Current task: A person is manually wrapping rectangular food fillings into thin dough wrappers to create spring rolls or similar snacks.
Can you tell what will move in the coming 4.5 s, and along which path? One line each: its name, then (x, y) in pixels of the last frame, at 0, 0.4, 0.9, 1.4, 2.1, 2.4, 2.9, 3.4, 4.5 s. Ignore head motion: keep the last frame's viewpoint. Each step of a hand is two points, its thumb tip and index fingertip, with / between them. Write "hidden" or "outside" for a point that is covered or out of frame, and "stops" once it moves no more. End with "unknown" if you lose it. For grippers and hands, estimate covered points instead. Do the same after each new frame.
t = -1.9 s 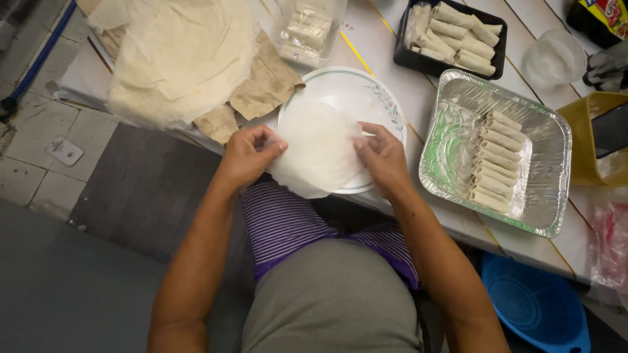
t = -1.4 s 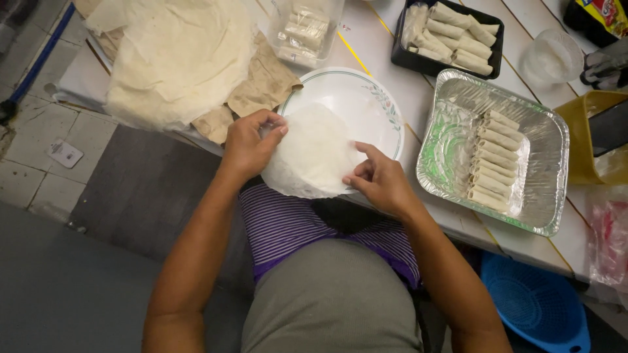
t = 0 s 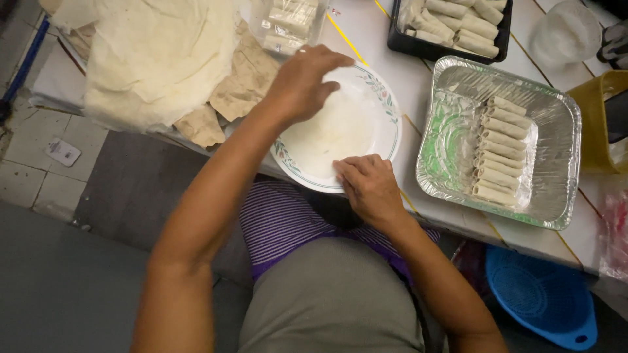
thin round dough wrapper: (325, 132) (325, 125) (327, 125) (331, 122) (336, 122) (336, 122) (334, 116) (343, 123) (330, 155)
left hand: (338, 85)/(351, 62) (292, 129)/(292, 117) (304, 151)/(300, 138) (301, 143)/(299, 126) (288, 140)/(295, 125) (295, 141)/(301, 124) (302, 144)/(305, 126) (326, 164)/(321, 135) (309, 184)/(312, 186)
right hand: (339, 175)/(336, 166) (349, 168)/(345, 160) (351, 177)/(348, 163) (346, 188)/(349, 164) (347, 194)/(353, 166) (345, 195)/(350, 165) (343, 193)/(354, 159) (351, 199)/(362, 170) (350, 196)/(371, 162)

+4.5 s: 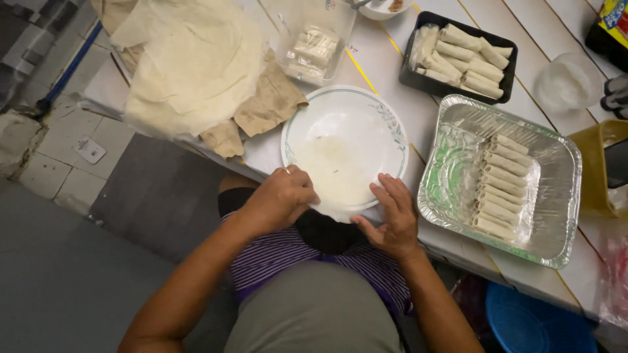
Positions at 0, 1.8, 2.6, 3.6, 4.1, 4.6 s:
left hand: (311, 202)/(314, 203) (198, 113)/(193, 127) (195, 130)/(192, 144) unknown
right hand: (349, 216)/(371, 186) (438, 253)/(443, 248) outside outside outside outside

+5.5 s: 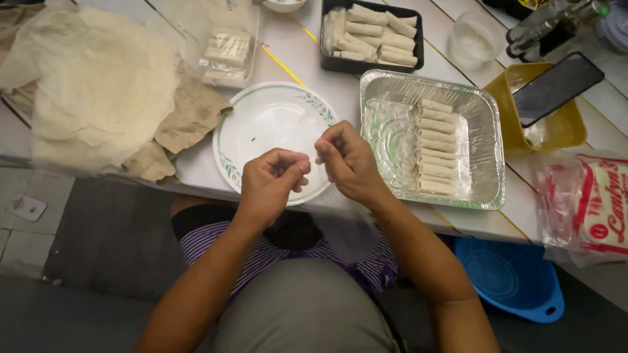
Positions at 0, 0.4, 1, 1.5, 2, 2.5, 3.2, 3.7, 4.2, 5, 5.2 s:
small clear plastic bag: (339, 201) (284, 205) (298, 184) (290, 194) (275, 184) (270, 186) (261, 190) (253, 184) (286, 215) stops
left hand: (309, 164)/(305, 159) (252, 141)/(252, 142) (229, 150)/(230, 154) (220, 157)/(223, 163) (206, 156)/(207, 163) (212, 162)/(209, 167) (205, 163)/(206, 178) (197, 169)/(195, 179) (286, 206)/(275, 178) (274, 185)/(271, 200) (274, 186)/(274, 203)
right hand: (320, 142)/(319, 144) (306, 226)/(299, 218) (350, 191)/(341, 212) (343, 196)/(334, 212) (332, 195)/(325, 196) (324, 189)/(321, 190) (314, 188)/(310, 185) (296, 181)/(293, 180) (279, 182)/(286, 199) (289, 185)/(288, 190) (297, 174)/(289, 187)

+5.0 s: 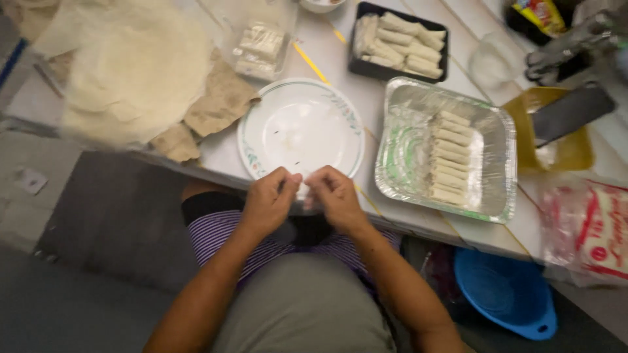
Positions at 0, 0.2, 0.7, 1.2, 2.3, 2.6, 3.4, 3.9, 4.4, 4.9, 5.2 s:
small clear plastic bag: (302, 204) (306, 201) (301, 198) (301, 196) (307, 207) (302, 207) (296, 216) (298, 220) (305, 225) (306, 212) (305, 218)
left hand: (297, 176)/(292, 190) (298, 177)/(295, 194) (296, 171)/(294, 182) (298, 168)/(295, 183) (308, 181)/(306, 187) (301, 178)/(300, 183) (295, 174)/(294, 188) (303, 183)/(302, 177) (306, 180)/(301, 194) (299, 179)/(298, 190) (297, 177)/(296, 186)
right hand: (310, 177)/(308, 183) (320, 167)/(311, 179) (307, 183)/(303, 183) (308, 182)/(304, 177) (315, 173)/(315, 193) (309, 185)/(309, 178) (308, 185)/(303, 187) (310, 179)/(308, 192) (309, 183)/(311, 204) (314, 178)/(305, 190) (308, 182)/(305, 197)

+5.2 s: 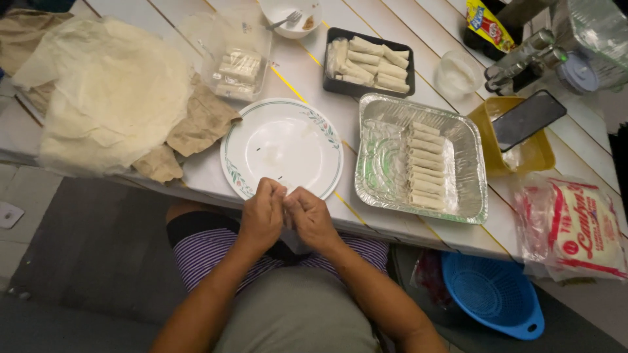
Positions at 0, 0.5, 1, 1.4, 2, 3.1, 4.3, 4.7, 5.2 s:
small clear plastic bag: (289, 227) (286, 219) (291, 220) (282, 227) (288, 217) (279, 214) (290, 220) stops
left hand: (279, 188)/(279, 197) (277, 188)/(274, 208) (286, 199)/(285, 200) (274, 190)/(270, 204) (278, 195)/(281, 200) (270, 188)/(273, 197) (287, 204)/(284, 203) (277, 194)/(278, 208) (277, 194)/(277, 207)
right hand: (290, 192)/(289, 207) (289, 196)/(287, 204) (296, 184)/(293, 195) (277, 204)/(278, 198) (290, 188)/(289, 200) (279, 198)/(286, 203) (291, 187)/(293, 209) (291, 193)/(286, 202) (294, 186)/(289, 205)

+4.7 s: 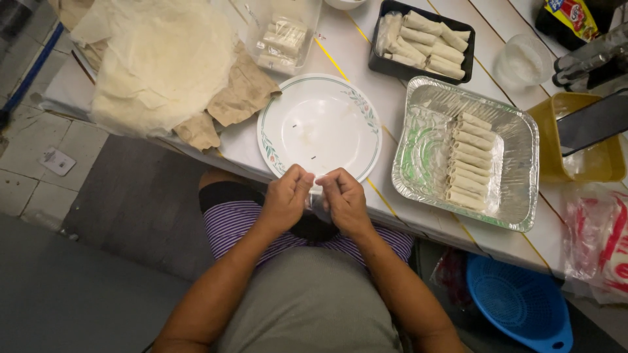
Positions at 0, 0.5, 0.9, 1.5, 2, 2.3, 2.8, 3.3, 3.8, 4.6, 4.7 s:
small clear plastic bag: (317, 200) (316, 200) (311, 198) (311, 205) (317, 209) (314, 202) (310, 205) (308, 209) (307, 198) (313, 197) (313, 199)
left hand: (311, 175)/(310, 189) (311, 175)/(309, 188) (310, 178)/(304, 177) (309, 174)/(303, 199) (313, 179)/(314, 186) (308, 178)/(309, 176) (307, 176)/(307, 181) (308, 174)/(304, 179) (314, 192)/(306, 181) (310, 187)/(310, 188) (308, 186)/(308, 187)
right hand: (325, 176)/(318, 184) (329, 169)/(321, 188) (314, 184)/(313, 174) (310, 184)/(311, 198) (315, 177)/(321, 200) (318, 181)/(317, 189) (310, 186)/(314, 190) (304, 188)/(316, 196) (305, 189)/(319, 198) (297, 205)/(306, 194) (297, 209)/(304, 192)

